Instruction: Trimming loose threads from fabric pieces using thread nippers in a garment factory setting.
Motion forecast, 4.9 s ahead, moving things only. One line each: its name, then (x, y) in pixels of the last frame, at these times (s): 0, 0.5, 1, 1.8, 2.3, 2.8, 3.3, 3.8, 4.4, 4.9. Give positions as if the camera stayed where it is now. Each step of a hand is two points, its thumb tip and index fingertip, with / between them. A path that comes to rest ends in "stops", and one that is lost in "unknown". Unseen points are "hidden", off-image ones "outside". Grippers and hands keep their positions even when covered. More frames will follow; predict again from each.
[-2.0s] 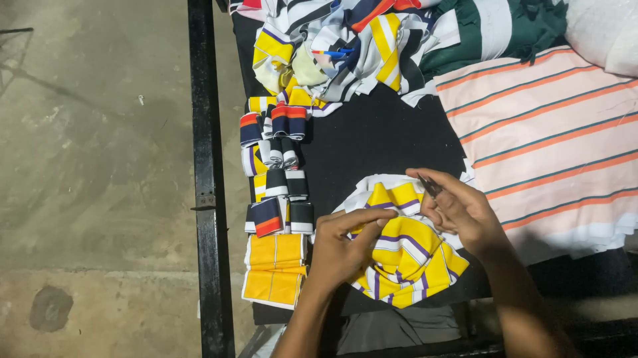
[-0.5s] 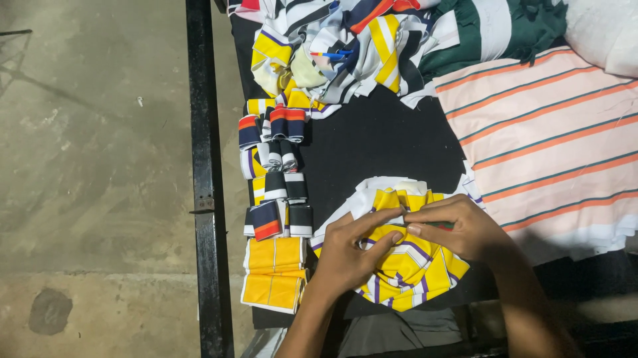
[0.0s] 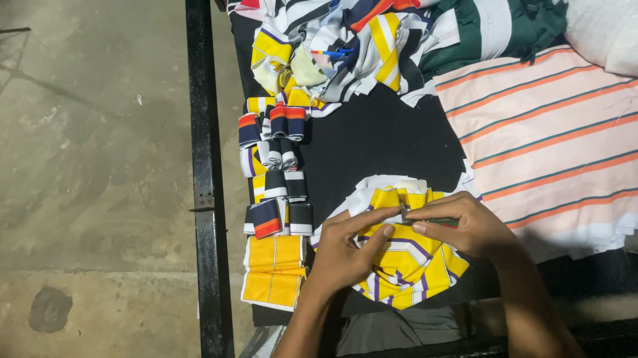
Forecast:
left hand: (391, 229)/(399, 207) (398, 235)/(407, 210) (396, 234)/(405, 208) (394, 231)/(399, 206) (396, 232)/(400, 206) (381, 225)/(396, 206) (381, 222)/(390, 203) (391, 226)/(393, 198) stops

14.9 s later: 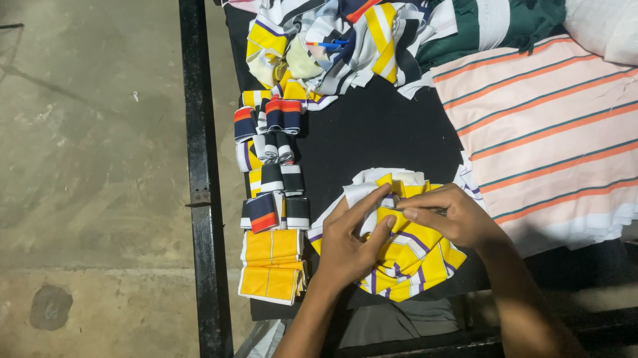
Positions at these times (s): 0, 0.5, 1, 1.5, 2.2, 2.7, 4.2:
left hand: (394, 217)/(390, 183) (398, 218)/(396, 185) (398, 221)/(395, 186) (396, 219)/(391, 185) (400, 222)/(396, 186) (399, 222)/(396, 186) (382, 219)/(387, 200)

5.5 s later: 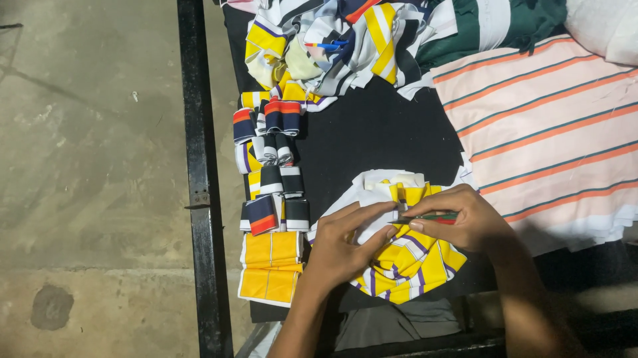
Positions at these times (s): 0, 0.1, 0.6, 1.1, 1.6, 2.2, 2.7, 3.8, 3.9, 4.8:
left hand: (393, 230)/(397, 203) (392, 231)/(396, 204) (395, 231)/(398, 204) (393, 230)/(397, 199) (397, 233)/(399, 200) (398, 233)/(400, 199) (401, 237)/(405, 202) stops

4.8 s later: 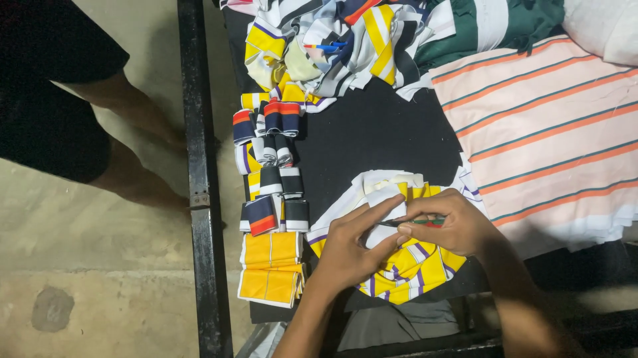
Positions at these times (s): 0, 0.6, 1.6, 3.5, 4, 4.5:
green and red thread nippers: (412, 223) (411, 223) (419, 221) (460, 189) stops
yellow, white and purple striped fabric piece: (400, 245) (400, 245) (399, 245) (382, 227) (387, 221) (529, 217)
left hand: (404, 237)/(403, 194) (405, 238)/(402, 192) (398, 235)/(395, 187) (344, 229)/(358, 205) (273, 188)/(271, 145) (423, 251)/(436, 224)

